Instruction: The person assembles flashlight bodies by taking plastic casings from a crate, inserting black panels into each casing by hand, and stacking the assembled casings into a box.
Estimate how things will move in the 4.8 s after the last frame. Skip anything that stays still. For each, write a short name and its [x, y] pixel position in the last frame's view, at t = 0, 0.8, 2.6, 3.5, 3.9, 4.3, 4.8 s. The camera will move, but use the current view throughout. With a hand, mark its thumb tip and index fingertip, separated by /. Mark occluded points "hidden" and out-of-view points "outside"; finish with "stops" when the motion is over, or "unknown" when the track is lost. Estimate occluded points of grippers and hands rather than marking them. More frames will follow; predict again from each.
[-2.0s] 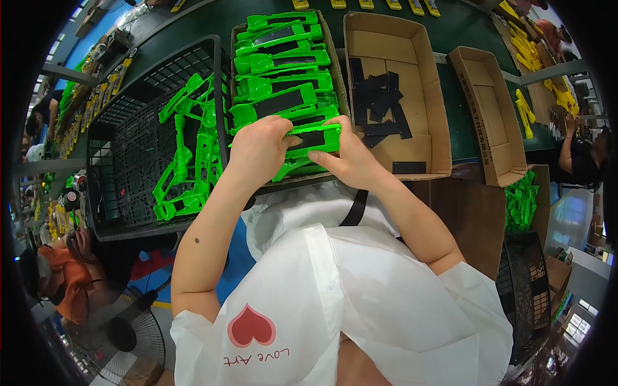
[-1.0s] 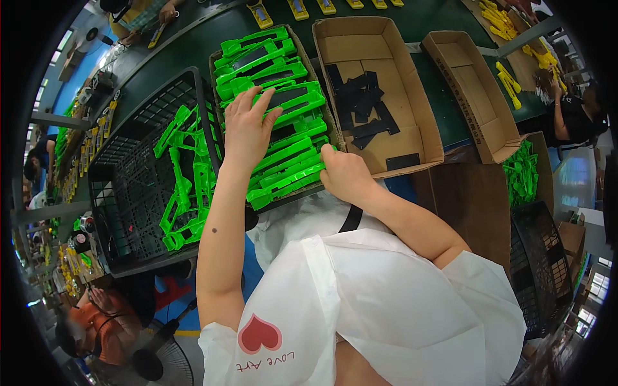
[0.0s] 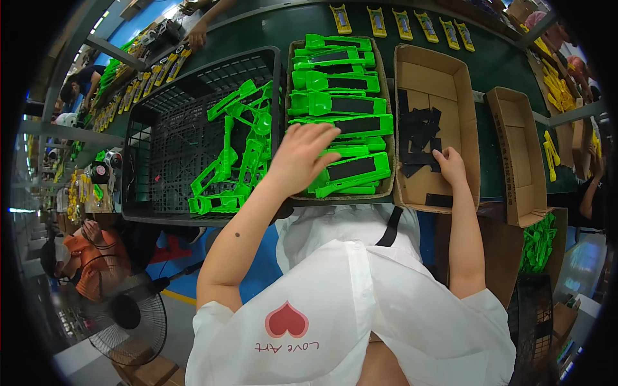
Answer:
green casing with black panel: [350, 125] [350, 125] [350, 125] [350, 125] [369, 123] stops
green plastic casing: hidden [231, 120] [358, 183] [351, 101] [352, 99] [345, 103] [345, 103]
black rectangular panel: [436, 154] [428, 142] [362, 183] hidden hidden [352, 103] [352, 103]
black rectangular panel: hidden hidden hidden [416, 166] [414, 163] [425, 147] [429, 137]
left hand: [327, 152]/[327, 129] [225, 131]/[222, 120] [335, 185]/[339, 178] [348, 116]/[342, 87] [361, 113]/[344, 91] [250, 149]/[243, 149] [250, 155]/[249, 151]
right hand: [434, 150]/[442, 155] [416, 148]/[416, 148] [387, 172]/[407, 170] [416, 165]/[425, 150] [423, 169]/[423, 151] [424, 159]/[431, 153] [430, 151]/[434, 148]

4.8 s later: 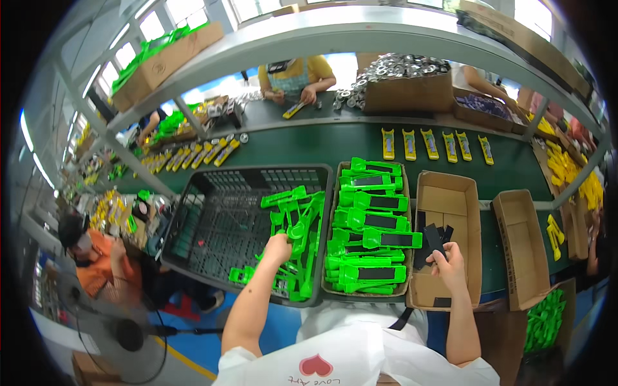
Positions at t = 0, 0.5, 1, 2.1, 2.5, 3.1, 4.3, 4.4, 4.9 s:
green plastic casing: [278, 224] [262, 203] [377, 243] [370, 273] [374, 275] [380, 268] [358, 237] stops
black rectangular panel: [435, 241] [395, 246] [394, 263] [377, 272] [377, 274] [385, 268] [361, 237] stops
left hand: [286, 246]/[286, 242] [245, 223]/[245, 205] [359, 267]/[367, 259] [356, 272]/[359, 272] [355, 273]/[359, 271] [379, 267]/[373, 262] [307, 219]/[302, 212] [289, 229]/[286, 221] [257, 211]/[254, 209]
right hand: [434, 252]/[438, 250] [407, 249]/[407, 254] [391, 273]/[390, 266] [388, 273]/[401, 270] [391, 273]/[400, 275] [385, 279]/[396, 261] [429, 247]/[431, 230] [438, 242]/[440, 229] [441, 265]/[457, 258]

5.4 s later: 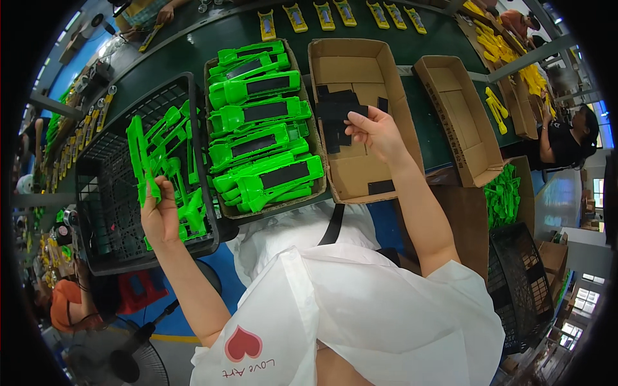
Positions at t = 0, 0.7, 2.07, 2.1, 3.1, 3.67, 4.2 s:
green plastic casing: [142, 159] [300, 135] [295, 178] [292, 179] [263, 127] stops
black rectangular panel: [342, 112] [315, 149] [292, 179] [291, 180] [266, 127] stops
green plastic casing: hidden [173, 186] [173, 186] [173, 186] hidden [170, 181] [189, 155]
black rectangular panel: [381, 187] hidden hidden hidden [383, 192] [398, 150] [390, 149]
left hand: [146, 184]/[152, 173] [272, 170]/[283, 156] [275, 193]/[266, 183] [280, 192]/[271, 184] [185, 146]/[182, 140] [175, 204]/[169, 200] [192, 189]/[181, 168]
right hand: [352, 115]/[352, 116] [327, 156]/[333, 164] [306, 171]/[320, 165] [305, 176]/[319, 165] [389, 190]/[390, 183] [398, 156]/[404, 147] [397, 153]/[400, 154]

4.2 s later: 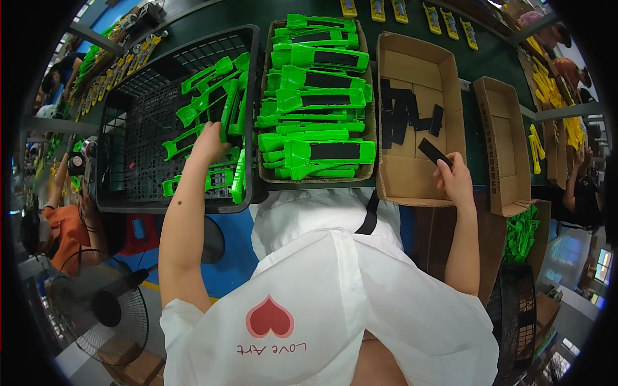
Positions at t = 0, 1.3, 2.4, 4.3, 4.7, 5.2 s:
green plastic casing: [230, 110] [340, 151] [352, 159] hidden hidden hidden
black rectangular panel: [436, 154] [360, 158] [354, 160] hidden hidden hidden
left hand: [224, 145]/[217, 122] [318, 158]/[326, 153] [329, 161]/[330, 153] unknown
right hand: [439, 160]/[442, 162] [382, 156]/[386, 164] [372, 153]/[386, 158] [424, 129]/[432, 118] [426, 133]/[433, 121] [429, 130]/[436, 119]

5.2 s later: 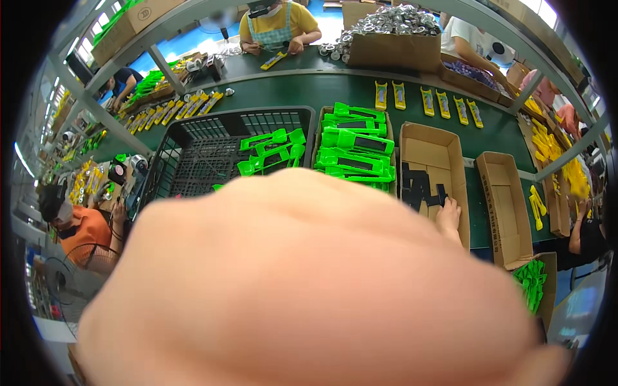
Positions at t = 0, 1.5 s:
left hand: outside/[399, 327] [221, 191]/[226, 180]

